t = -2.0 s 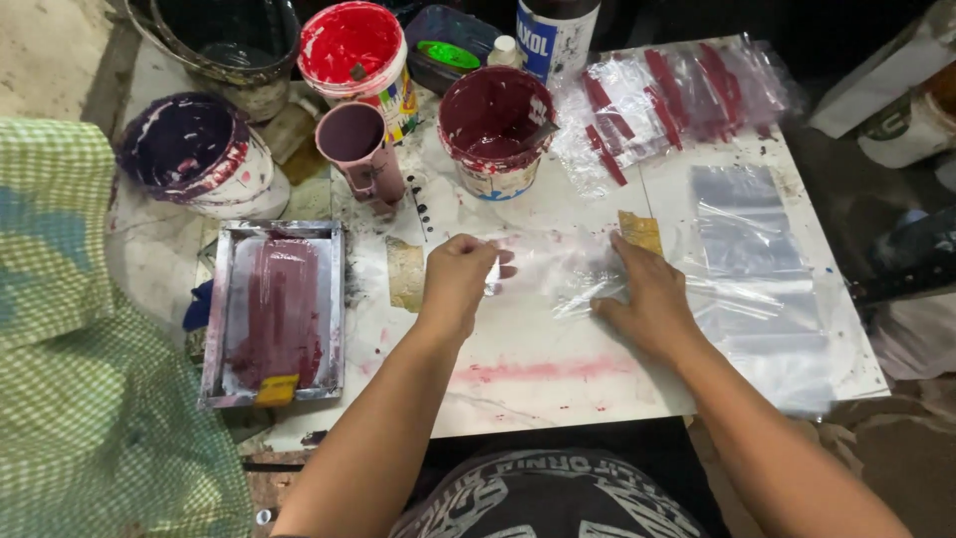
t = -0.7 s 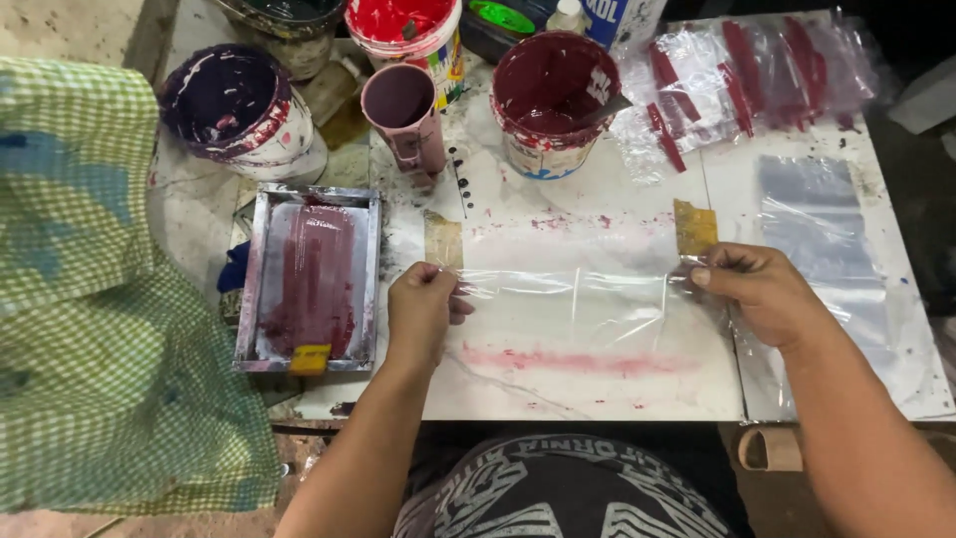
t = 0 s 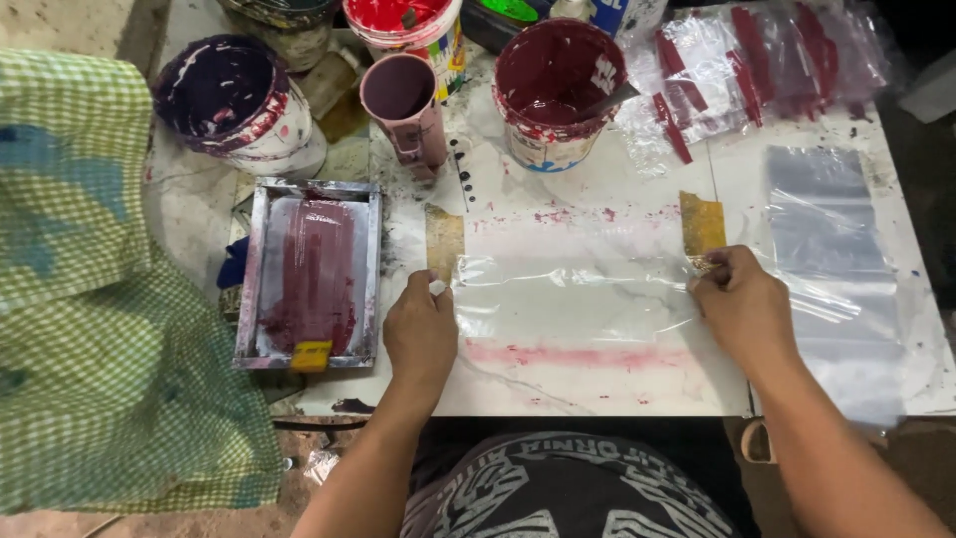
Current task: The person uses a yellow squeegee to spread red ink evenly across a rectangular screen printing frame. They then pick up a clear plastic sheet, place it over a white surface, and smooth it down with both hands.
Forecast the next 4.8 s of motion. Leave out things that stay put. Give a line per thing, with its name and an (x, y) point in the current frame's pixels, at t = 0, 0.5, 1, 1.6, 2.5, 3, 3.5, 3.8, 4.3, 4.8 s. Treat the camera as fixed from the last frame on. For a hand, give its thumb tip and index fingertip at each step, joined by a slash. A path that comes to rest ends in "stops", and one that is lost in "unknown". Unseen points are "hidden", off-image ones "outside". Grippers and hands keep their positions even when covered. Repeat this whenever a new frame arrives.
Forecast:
left hand: (440, 291)/(435, 277) (505, 320)/(489, 293) (501, 322)/(487, 293) (481, 335)/(456, 296) (506, 375)/(477, 321) (526, 346)/(501, 282) (533, 343)/(501, 281) (527, 336)/(495, 282) (524, 335)/(490, 277) (526, 346)/(486, 282)
right hand: (700, 278)/(708, 261) (790, 332)/(795, 297) (824, 326)/(819, 299) (672, 360)/(686, 323) (668, 358)/(690, 331) (629, 353)/(649, 302) (622, 336)/(646, 285) (624, 333)/(644, 285) (624, 326)/(641, 281) (646, 325)/(672, 277)

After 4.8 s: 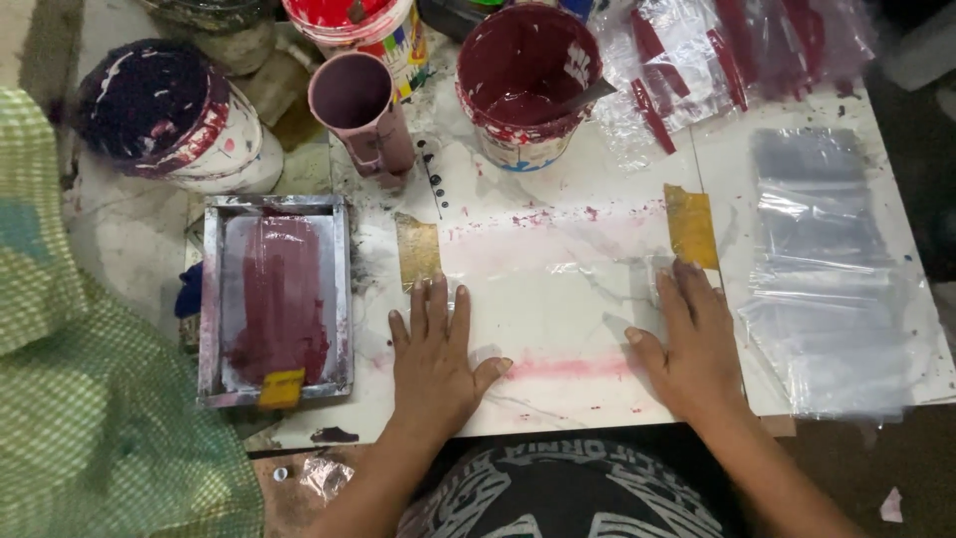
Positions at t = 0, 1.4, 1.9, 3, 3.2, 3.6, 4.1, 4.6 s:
clear plastic sheet: (560, 311) (557, 317) (558, 311) (539, 317) stops
left hand: (510, 359)/(464, 292) (463, 350)/(428, 310) (473, 342)/(438, 302) (397, 300)/(392, 277) (425, 351)/(424, 331) (400, 381)/(412, 348) (402, 365)/(406, 334) (427, 356)/(431, 324)
right hand: (634, 330)/(659, 276) (639, 337)/(651, 305) (630, 336)/(647, 303) (639, 333)/(646, 306) stops

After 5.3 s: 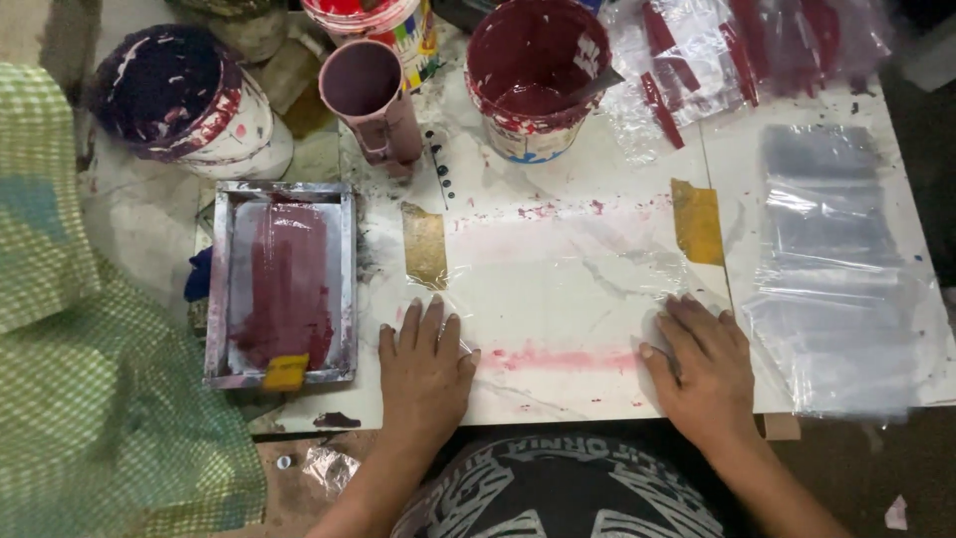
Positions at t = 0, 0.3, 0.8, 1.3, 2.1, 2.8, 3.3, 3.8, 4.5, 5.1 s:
screen printing frame with red ink: (282, 284) (282, 284) (282, 284) (282, 284) (282, 284) (282, 284) (282, 284) (282, 284) (282, 284) (307, 272)
left hand: (468, 353)/(453, 319) (470, 354)/(452, 319) (478, 348)/(447, 310) (486, 343)/(449, 293) (524, 380)/(503, 325) (524, 380)/(500, 323) (518, 377)/(490, 318) (516, 376)/(486, 318) (273, 311)/(227, 288) (225, 324)/(220, 328)
right hand: (650, 345)/(661, 321) (649, 344)/(661, 318) (650, 346)/(662, 318) (651, 345)/(662, 319) (670, 362)/(686, 339) (673, 362)/(687, 337) (673, 360)/(687, 337) (674, 361)/(686, 337) (661, 362)/(667, 338) (620, 351)/(620, 332)

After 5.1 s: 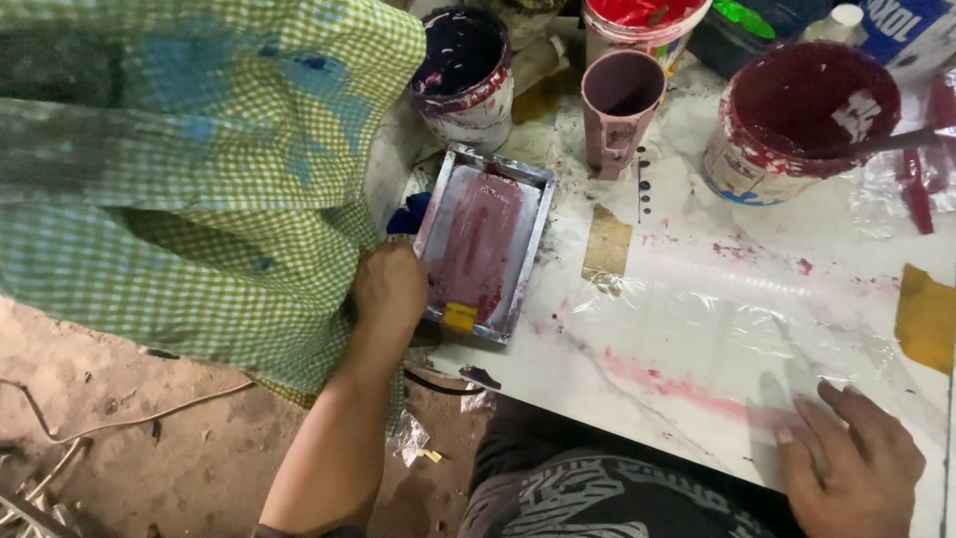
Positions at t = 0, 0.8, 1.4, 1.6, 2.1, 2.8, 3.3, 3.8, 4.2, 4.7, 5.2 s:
screen printing frame with red ink: (481, 244) (577, 305) (754, 342) (786, 347) (796, 354) (797, 358) stops
left hand: (413, 265)/(406, 266) (508, 331)/(495, 331) (675, 363)/(655, 363) (705, 368)/(684, 365) (718, 383)/(697, 387) (729, 389)/(710, 369) (742, 390)/(715, 367) (736, 391)/(710, 363) (735, 392)/(711, 364) stops
right hand: (794, 423)/(804, 404) (790, 449)/(800, 421) (837, 476)/(846, 438) (874, 481)/(887, 443) (904, 500)/(911, 470) (908, 507)/(912, 482) (918, 513)/(922, 485) (910, 509)/(914, 480) stops

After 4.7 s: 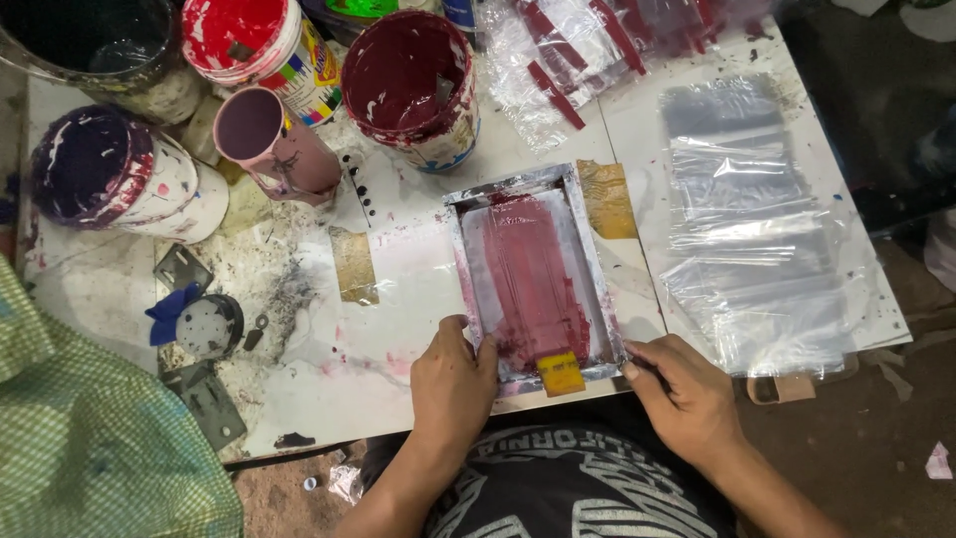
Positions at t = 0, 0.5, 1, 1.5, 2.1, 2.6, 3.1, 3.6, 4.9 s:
left hand: (490, 337)/(466, 323) (493, 337)/(469, 326) (492, 341)/(469, 327) (493, 343)/(470, 330) (493, 344)/(471, 330) (493, 345)/(471, 330) (494, 344)/(472, 330) (494, 346)/(472, 331) (496, 349)/(474, 343)

